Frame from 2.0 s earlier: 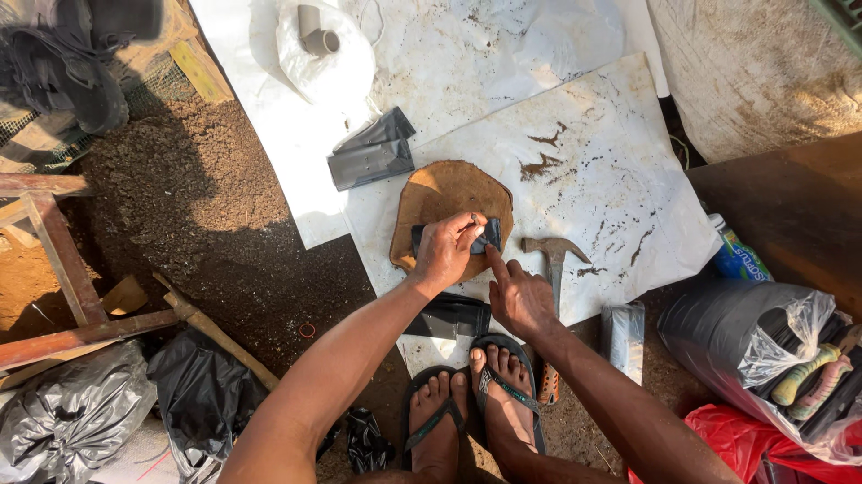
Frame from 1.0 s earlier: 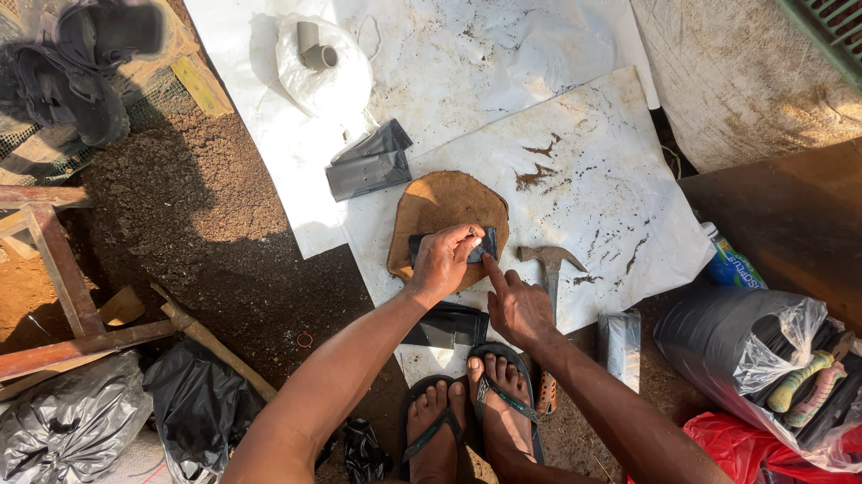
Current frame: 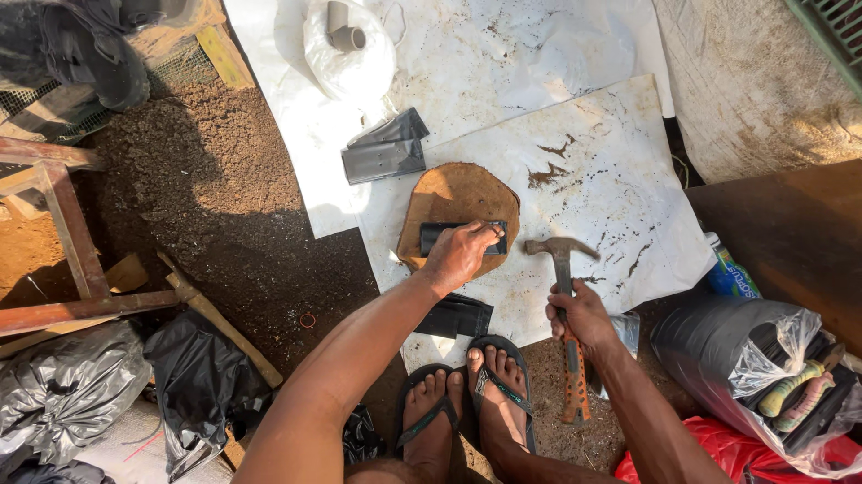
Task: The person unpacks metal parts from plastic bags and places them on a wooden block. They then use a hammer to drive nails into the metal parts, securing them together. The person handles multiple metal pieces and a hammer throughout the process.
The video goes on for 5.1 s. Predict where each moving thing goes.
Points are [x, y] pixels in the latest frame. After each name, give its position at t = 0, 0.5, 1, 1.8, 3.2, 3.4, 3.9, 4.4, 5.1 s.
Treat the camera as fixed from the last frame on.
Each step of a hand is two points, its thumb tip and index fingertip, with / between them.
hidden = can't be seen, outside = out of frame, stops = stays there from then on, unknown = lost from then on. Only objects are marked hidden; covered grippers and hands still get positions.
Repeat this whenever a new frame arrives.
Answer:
claw hammer with orange grip: [567, 316] [550, 285] [589, 290] [574, 299] [564, 331] stops
folded black plastic bag: [462, 239] [463, 241] [465, 241] [465, 242] [463, 288] [438, 311] [437, 207] [387, 190] [387, 190]
folded black plastic bag: hidden hidden hidden hidden hidden hidden [462, 307] [459, 308] [467, 262]
small metal nail: [496, 229] [494, 230] [499, 231] [497, 232] [470, 240] hidden hidden hidden hidden
left hand: [492, 242]/[500, 234] [490, 248]/[500, 234] [488, 250]/[500, 236] [489, 246]/[499, 239] [479, 251]/[483, 268] [404, 218]/[420, 236] [391, 260]/[391, 256] [423, 328]/[425, 293] [439, 253]/[423, 227]
right hand: [554, 297]/[555, 296] [541, 287]/[551, 290] [549, 281]/[560, 289] [562, 302]/[572, 307] [463, 298]/[470, 279] [454, 322]/[463, 323] [475, 196]/[477, 190] [475, 341]/[481, 312] [509, 262]/[510, 257]

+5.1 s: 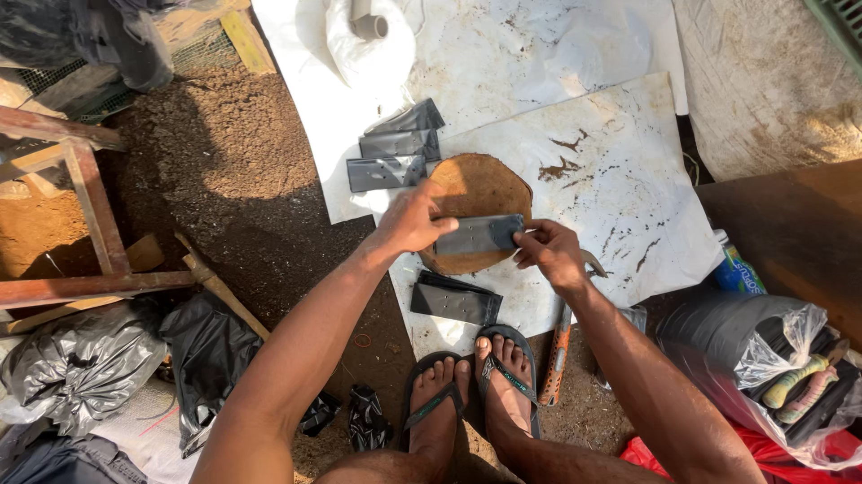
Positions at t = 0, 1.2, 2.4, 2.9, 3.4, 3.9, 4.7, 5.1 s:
claw hammer with orange grip: [563, 323] [563, 323] [563, 323] [563, 323] [576, 304] [572, 248] stops
folded black plastic bag: [478, 235] [486, 211] stops
left hand: [451, 223]/[437, 197] [513, 192]/[511, 190] [515, 196]/[510, 196] [521, 202]/[512, 198] [519, 209]/[520, 201] [520, 210]/[524, 201] [516, 212]/[520, 201] [513, 214]/[523, 205]
right hand: [520, 237]/[521, 233] [522, 232]/[530, 216] [520, 240]/[522, 222] [535, 250]/[544, 234] [568, 291]/[568, 293] [564, 254]/[576, 263] [567, 257]/[581, 264] [568, 261]/[575, 268]

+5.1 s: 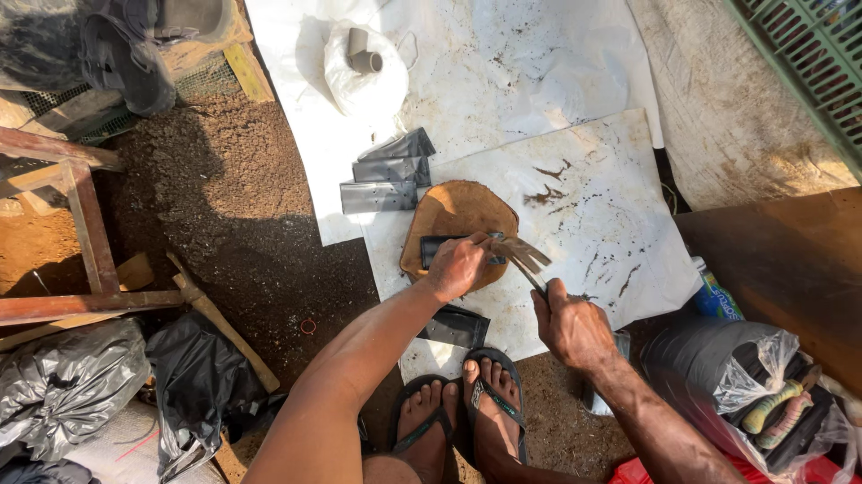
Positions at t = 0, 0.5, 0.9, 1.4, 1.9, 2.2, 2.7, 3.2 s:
claw hammer with orange grip: [544, 292] [542, 289] [538, 287] [556, 339] [543, 348] stops
folded black plastic bag: [462, 250] [459, 250] [456, 249] [438, 226] [448, 270] [446, 297] [447, 306] [454, 324]
small metal nail: [488, 242] [486, 239] [487, 237] [477, 242] [466, 248] [459, 252] [453, 272] [381, 227]
left hand: [487, 254]/[496, 244] [489, 250]/[492, 243] [487, 250]/[490, 243] [428, 188]/[438, 195] [459, 224]/[463, 240] [465, 262]/[466, 278] [454, 262]/[455, 276] [389, 227]/[400, 228]
right hand: [542, 299]/[549, 304] [539, 293]/[548, 303] [536, 293]/[548, 303] [542, 311]/[547, 334] [479, 292]/[487, 261] [451, 305]/[458, 278] [455, 304]/[461, 300] [458, 319]/[458, 313]

